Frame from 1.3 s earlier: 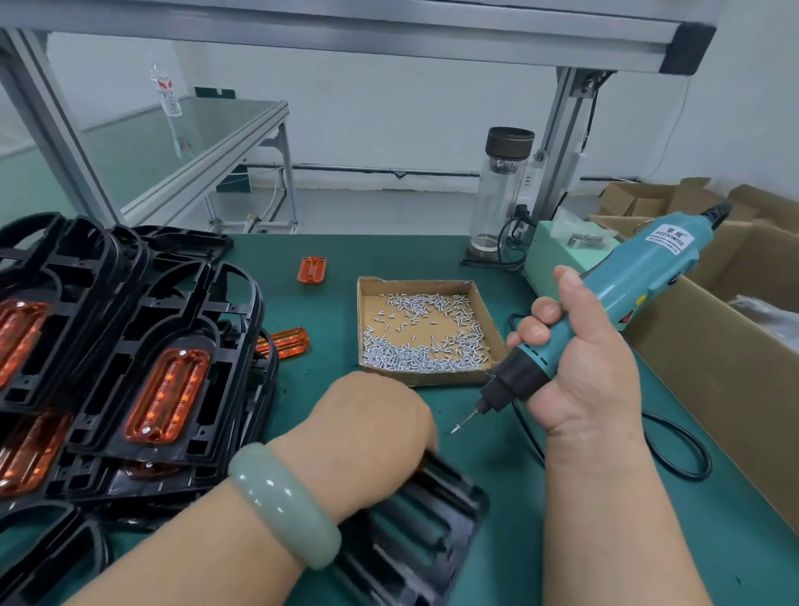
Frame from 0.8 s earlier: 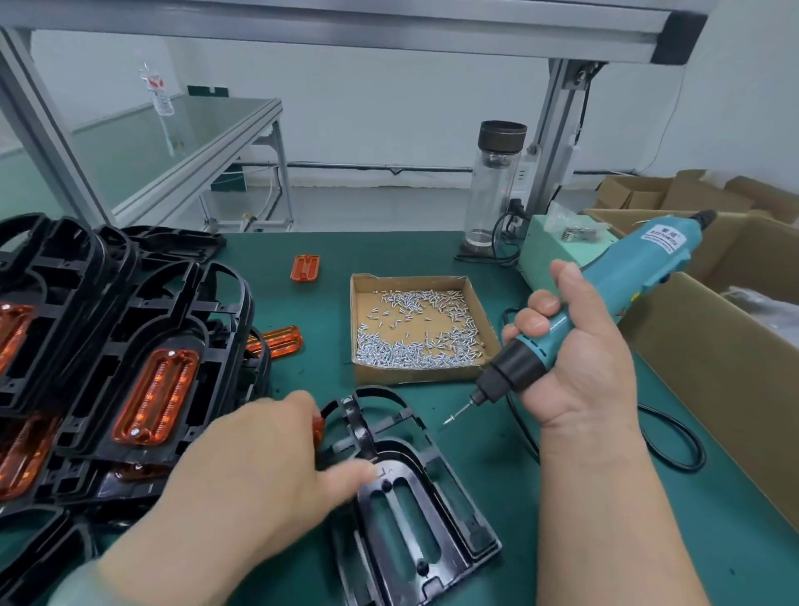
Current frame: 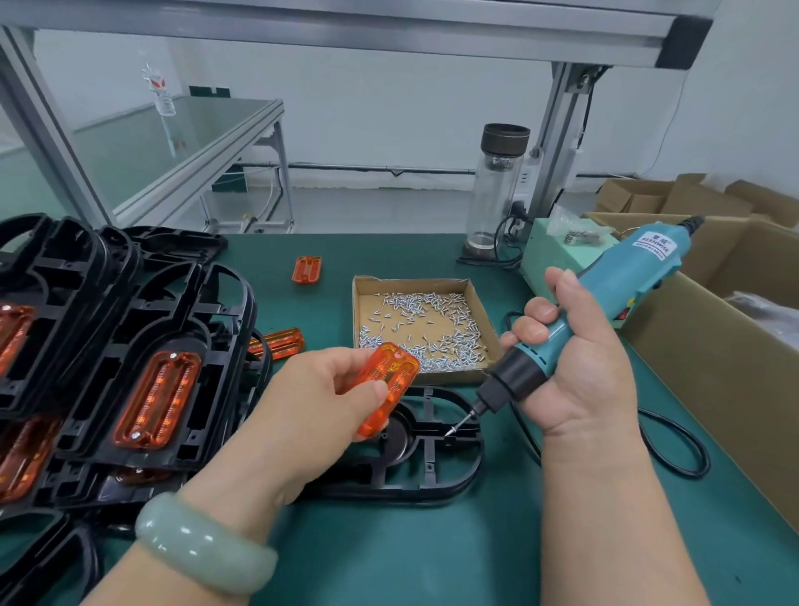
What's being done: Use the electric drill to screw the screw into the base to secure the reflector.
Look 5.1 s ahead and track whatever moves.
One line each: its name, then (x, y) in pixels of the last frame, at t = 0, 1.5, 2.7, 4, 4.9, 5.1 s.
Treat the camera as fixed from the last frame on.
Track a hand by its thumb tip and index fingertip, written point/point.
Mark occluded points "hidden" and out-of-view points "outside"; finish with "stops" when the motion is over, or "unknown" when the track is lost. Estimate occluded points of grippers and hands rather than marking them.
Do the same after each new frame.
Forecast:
teal electric screwdriver: (592, 310) (580, 308) (554, 290) (504, 276) (551, 279) (551, 296)
black plastic base: (381, 447) (379, 447) (410, 466) stops
orange reflector: (382, 389) (361, 431) (399, 461) stops
small silver screw: (449, 432) (444, 437) hidden hidden hidden (412, 454)
left hand: (382, 384)/(395, 354) (361, 405)/(373, 400) (407, 438)/(415, 429) (409, 438)/(416, 426) (408, 439)/(416, 425) (404, 424)/(399, 437)
right hand: (558, 269)/(554, 280) (543, 270)/(540, 280) (495, 277)/(501, 287) (419, 316)/(433, 299) (472, 289)/(471, 274) (499, 287)/(490, 275)

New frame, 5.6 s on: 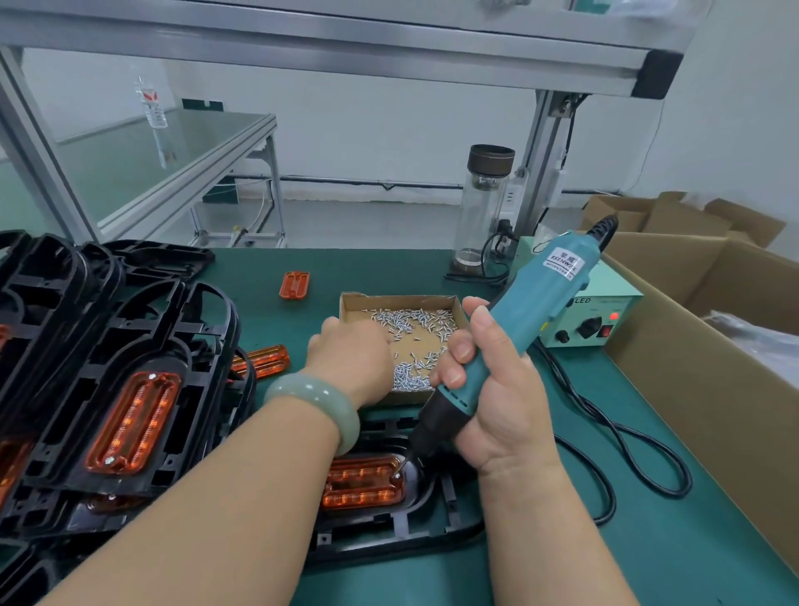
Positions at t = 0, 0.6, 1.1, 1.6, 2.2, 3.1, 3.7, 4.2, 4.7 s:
teal electric screwdriver: (514, 331) (516, 328) (522, 332) (520, 348) (526, 357) (527, 355) (557, 351) (526, 330) (492, 323)
black plastic base: (393, 490) (393, 490) (393, 490) (393, 490) (393, 490) (393, 490) (391, 488) (414, 489) (410, 491)
orange reflector: (362, 482) (362, 482) (362, 482) (362, 482) (362, 482) (362, 482) (361, 483) (395, 479) (397, 480)
small silver screw: (396, 476) (396, 476) (396, 476) (396, 476) (396, 476) (396, 476) (397, 476) (429, 473) hidden
small silver screw: hidden hidden hidden hidden (372, 410) (372, 413) (392, 409) (380, 451) (358, 477)
left hand: (382, 350)/(388, 340) (391, 340)/(379, 354) (387, 299)/(399, 306) (361, 399)/(383, 389) (364, 411)/(371, 417) (365, 402)/(371, 437) (360, 469)/(347, 402) (376, 478)/(376, 428) (378, 480)/(375, 430)
right hand: (473, 311)/(463, 302) (478, 310)/(469, 305) (487, 307)/(475, 302) (505, 308)/(494, 309) (529, 311)/(512, 333) (513, 308)/(503, 314) (534, 302)/(530, 322) (482, 305)/(487, 310) (433, 319)/(439, 310)

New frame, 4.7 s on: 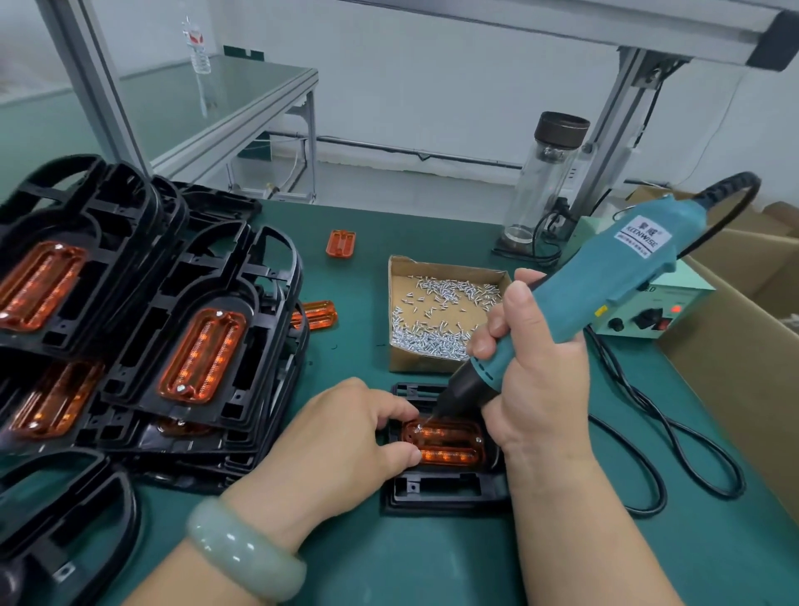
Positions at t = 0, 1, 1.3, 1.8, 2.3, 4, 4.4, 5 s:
teal electric screwdriver: (574, 297) (550, 281) (547, 278) (539, 273) (553, 280) (626, 318) hidden hidden
black plastic base: (452, 456) (449, 455) (449, 455) (449, 457) (451, 458) (497, 452) hidden hidden
orange reflector: (443, 444) (442, 444) (442, 444) (442, 444) (445, 447) (474, 459) hidden hidden
left hand: (426, 441)/(424, 394) (426, 438)/(424, 391) (430, 441)/(427, 390) (431, 445)/(427, 396) (436, 447)/(427, 393) (485, 432)/(501, 387) unknown
right hand: (509, 286)/(514, 278) (479, 283)/(472, 272) (458, 298)/(470, 284) (446, 310)/(452, 278) (464, 308)/(465, 278) (654, 290)/(607, 266) unknown

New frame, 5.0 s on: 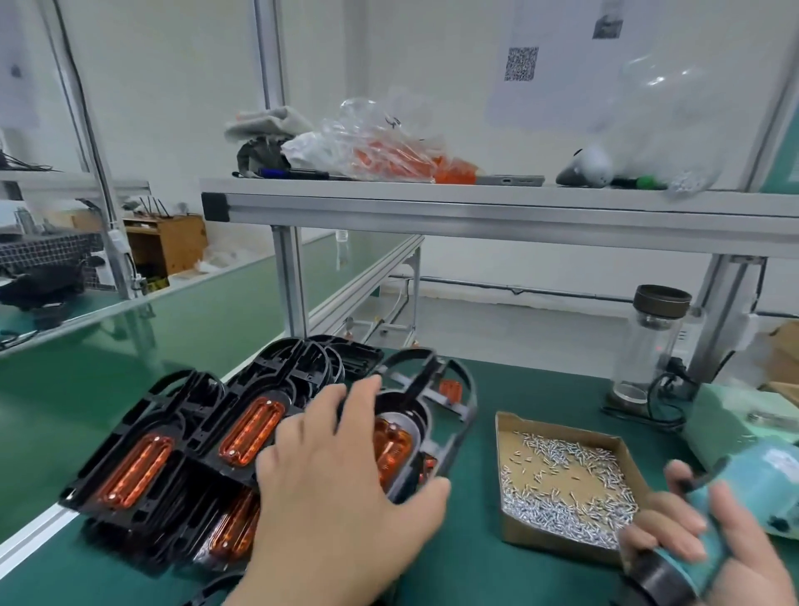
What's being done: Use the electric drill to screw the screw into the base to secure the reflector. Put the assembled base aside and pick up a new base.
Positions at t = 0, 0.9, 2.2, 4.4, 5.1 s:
teal electric screwdriver: hidden (643, 523) (628, 528) hidden hidden
black plastic base: hidden (365, 435) (377, 421) (335, 468) (335, 468)
orange reflector: hidden (356, 454) hidden hidden (345, 484)

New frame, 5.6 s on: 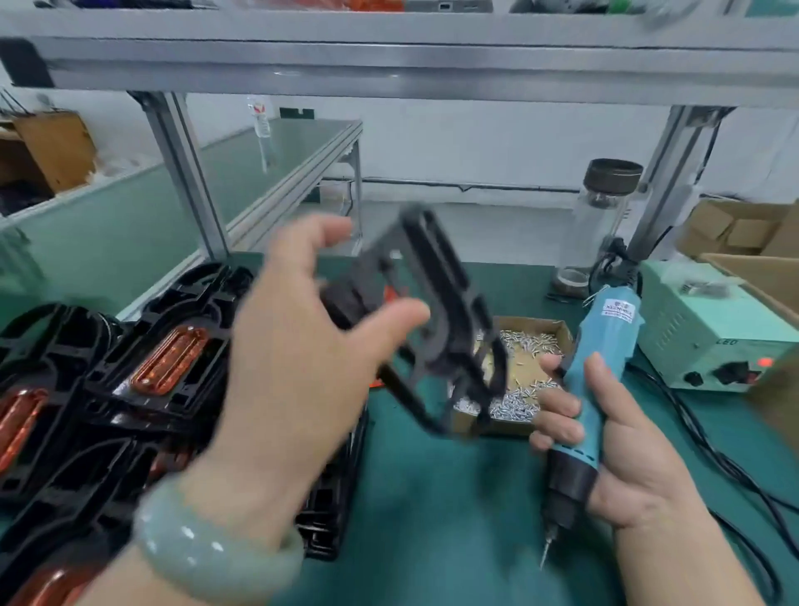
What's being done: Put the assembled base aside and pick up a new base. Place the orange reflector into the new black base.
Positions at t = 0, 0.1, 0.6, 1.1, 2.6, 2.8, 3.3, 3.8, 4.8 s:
teal electric screwdriver: (591, 400) (598, 399) (600, 391) (604, 393) (580, 399) (618, 405) (628, 400) (626, 401) (607, 404)
black plastic base: (424, 319) (433, 423) (493, 474) (508, 513) (483, 472) (483, 472) (483, 472) (483, 472) (484, 491)
orange reflector: (371, 373) (371, 373) (371, 373) (371, 373) hidden (458, 355) (494, 341) (491, 409) (476, 479)
left hand: (429, 305)/(375, 241) (441, 364)/(416, 339) (491, 446)/(433, 420) (491, 546)/(481, 487) (410, 374)/(429, 348) (472, 337)/(454, 331) (462, 324)/(481, 318) (490, 397)/(492, 390) (466, 475)/(458, 450)
right hand: (585, 356)/(547, 359) (585, 351)/(551, 358) (612, 365)/(549, 360) (627, 365)/(554, 359) (560, 364)/(532, 368) (597, 358)/(574, 362) (603, 356)/(581, 357) (600, 357)/(578, 362) (579, 362)/(561, 365)

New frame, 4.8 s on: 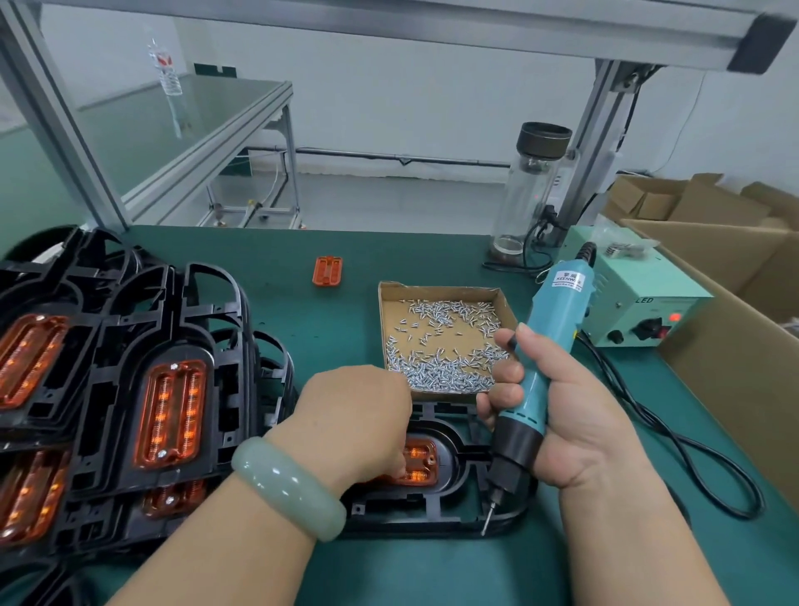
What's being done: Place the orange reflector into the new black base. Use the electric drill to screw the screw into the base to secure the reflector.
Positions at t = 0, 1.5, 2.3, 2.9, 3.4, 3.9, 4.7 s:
teal electric screwdriver: (541, 369) (532, 364) (553, 367) (605, 374) (605, 374) (610, 373) (617, 374)
black plastic base: (418, 472) (433, 482) stops
orange reflector: (409, 461) (416, 481) stops
small silver screw: hidden hidden hidden (416, 416) (437, 412) (438, 409) (445, 411)
left hand: (406, 454)/(397, 428) (407, 348)/(410, 356) (429, 336)/(441, 315) (403, 405)/(415, 415) (424, 405)/(443, 431) (420, 386)/(438, 420) (438, 405)/(451, 433)
right hand: (514, 328)/(497, 333) (507, 331)/(486, 332) (531, 317)/(515, 320) (604, 316)/(599, 347) (594, 315)/(593, 352) (598, 316)/(590, 345) (602, 315)/(603, 351)

